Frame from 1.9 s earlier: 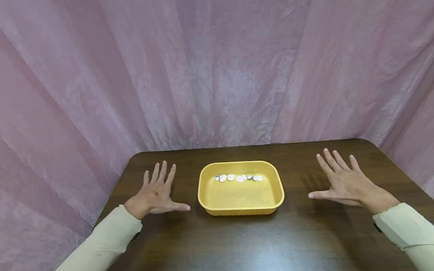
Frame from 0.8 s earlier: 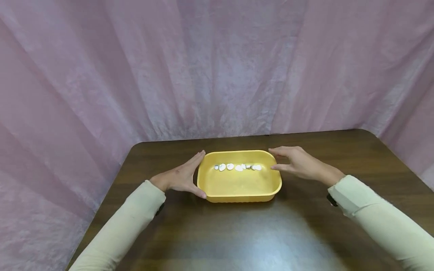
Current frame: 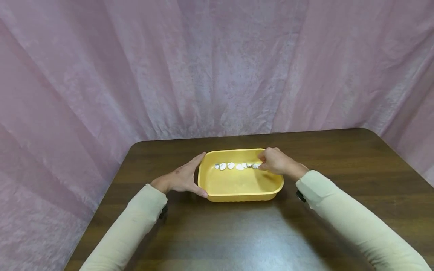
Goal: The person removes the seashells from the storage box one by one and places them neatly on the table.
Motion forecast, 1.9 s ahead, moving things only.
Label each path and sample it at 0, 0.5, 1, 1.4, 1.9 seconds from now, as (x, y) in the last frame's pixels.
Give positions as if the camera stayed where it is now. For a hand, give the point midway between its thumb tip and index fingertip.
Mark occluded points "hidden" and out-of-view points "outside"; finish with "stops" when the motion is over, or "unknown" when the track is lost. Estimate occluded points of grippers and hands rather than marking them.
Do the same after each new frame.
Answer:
right hand: (261, 165) (259, 168) (257, 170) (249, 166) (262, 166)

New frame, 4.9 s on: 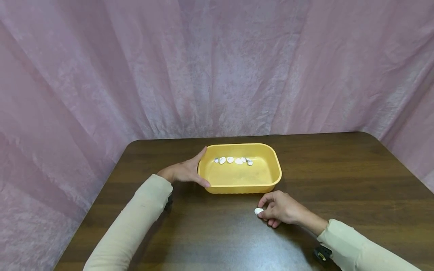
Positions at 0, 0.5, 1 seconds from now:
right hand: (256, 213) (255, 212) (251, 190)

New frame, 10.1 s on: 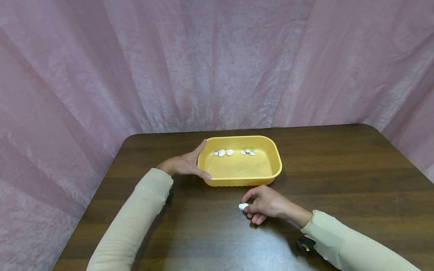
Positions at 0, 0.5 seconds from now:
right hand: (240, 207) (247, 194)

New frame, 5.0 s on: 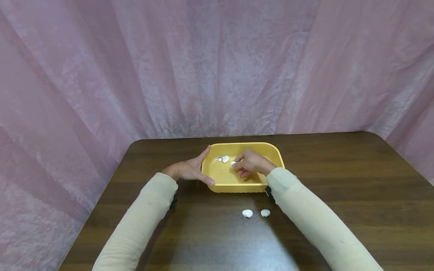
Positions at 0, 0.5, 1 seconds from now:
rounded white seashell: (234, 163) (240, 164) (249, 169)
right hand: (231, 166) (236, 165) (245, 168)

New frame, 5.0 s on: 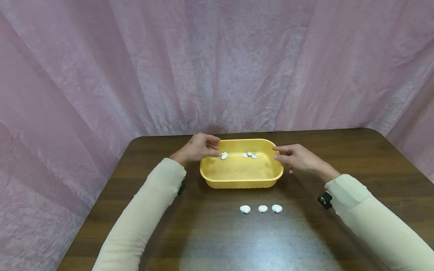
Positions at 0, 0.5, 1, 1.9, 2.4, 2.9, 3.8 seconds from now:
oval white seashell: (224, 156) (224, 156) (224, 156) (226, 156) (226, 162) (230, 174) (232, 206)

